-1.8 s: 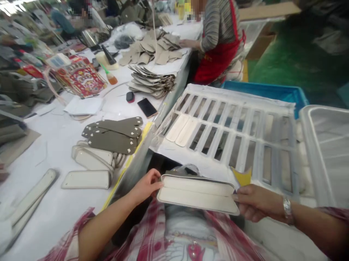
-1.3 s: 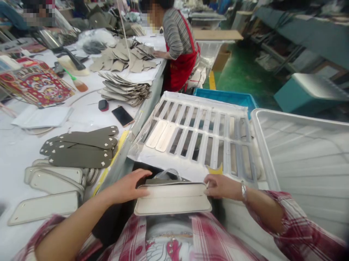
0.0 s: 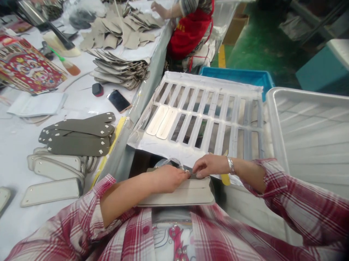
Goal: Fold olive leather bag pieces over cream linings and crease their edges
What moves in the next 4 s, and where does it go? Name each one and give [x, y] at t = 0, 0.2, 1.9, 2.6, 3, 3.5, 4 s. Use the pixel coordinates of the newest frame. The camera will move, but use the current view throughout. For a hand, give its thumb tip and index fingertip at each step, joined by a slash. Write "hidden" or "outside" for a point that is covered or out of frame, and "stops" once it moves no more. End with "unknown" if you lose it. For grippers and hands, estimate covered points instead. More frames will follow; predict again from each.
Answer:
olive leather bag with cream lining: [177, 192] [175, 191] [175, 187] [172, 191] stops
right hand: [197, 178]/[194, 176] [193, 178]/[188, 177] [168, 175]/[164, 174] [208, 208]/[206, 206] [206, 206]/[209, 210] [205, 203]/[208, 209] unknown

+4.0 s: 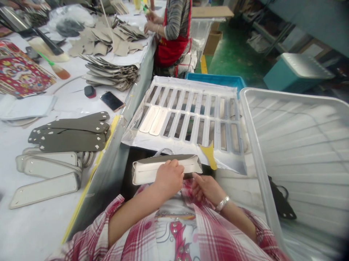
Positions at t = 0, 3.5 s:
left hand: [183, 173]/[180, 175] [136, 177]/[136, 161]

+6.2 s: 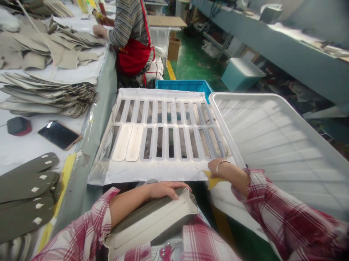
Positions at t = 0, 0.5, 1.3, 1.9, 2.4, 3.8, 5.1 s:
olive leather bag with cream lining: [153, 223] [153, 221] [152, 220] [151, 222] [152, 219] [158, 227] [158, 228]
yellow plastic creasing tool: hidden [211, 170] [191, 185] [194, 191] [193, 190] hidden [216, 217]
left hand: [177, 201]/[190, 191] [178, 200]/[190, 191] [176, 176]/[185, 190] [179, 180]/[179, 195] [179, 183]/[181, 195] [188, 195]/[190, 191] [191, 216]/[196, 188]

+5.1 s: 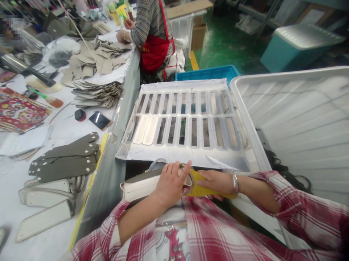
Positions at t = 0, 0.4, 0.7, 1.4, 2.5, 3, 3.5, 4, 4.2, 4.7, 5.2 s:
yellow plastic creasing tool: [204, 186] [202, 185] [203, 194] [208, 190] hidden [190, 191] [196, 192] [202, 186] [200, 182] [198, 180] [197, 183]
left hand: [186, 186]/[190, 162] [184, 184]/[189, 161] [183, 183]/[188, 162] [178, 184]/[174, 162] [192, 183]/[184, 161] [191, 182]/[184, 160] [189, 184]/[182, 162] [184, 182]/[182, 161] [184, 181]/[183, 158] [183, 180]/[188, 160] [179, 182]/[189, 163]

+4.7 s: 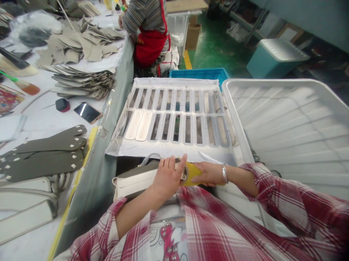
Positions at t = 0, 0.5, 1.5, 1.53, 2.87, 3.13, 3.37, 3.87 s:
olive leather bag with cream lining: [150, 180] [149, 181] [145, 184] [146, 183] [147, 182] [148, 182] [148, 179] [139, 186]
yellow plastic creasing tool: [195, 174] [194, 176] [192, 184] [192, 183] [194, 146] [198, 153] [202, 159] [173, 160]
left hand: [180, 174]/[186, 155] [176, 177]/[187, 157] [180, 182]/[180, 154] [180, 182]/[179, 154] [181, 185]/[179, 161] [181, 186]/[178, 161] [180, 186]/[179, 164] [163, 194]/[156, 166]
right hand: [192, 181]/[192, 176] [188, 183]/[188, 178] [180, 184]/[186, 187] [181, 184]/[187, 188] [185, 141]/[184, 145] unknown

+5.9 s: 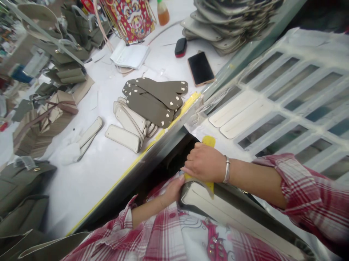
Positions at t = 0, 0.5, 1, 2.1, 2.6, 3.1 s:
olive leather bag with cream lining: [232, 214] [234, 211] [219, 217] [230, 234] [240, 234] [250, 239]
yellow plastic creasing tool: [206, 167] [215, 185] outside [169, 212] [176, 217] [183, 221]
left hand: [182, 175]/[190, 181] [192, 176]/[202, 173] [181, 180]/[193, 170] [181, 172]/[199, 175] [186, 176]/[200, 176] [205, 193]/[203, 181]
right hand: [181, 170]/[192, 169] [194, 172]/[202, 175] [247, 259]/[246, 244] [167, 212]/[162, 212] unknown

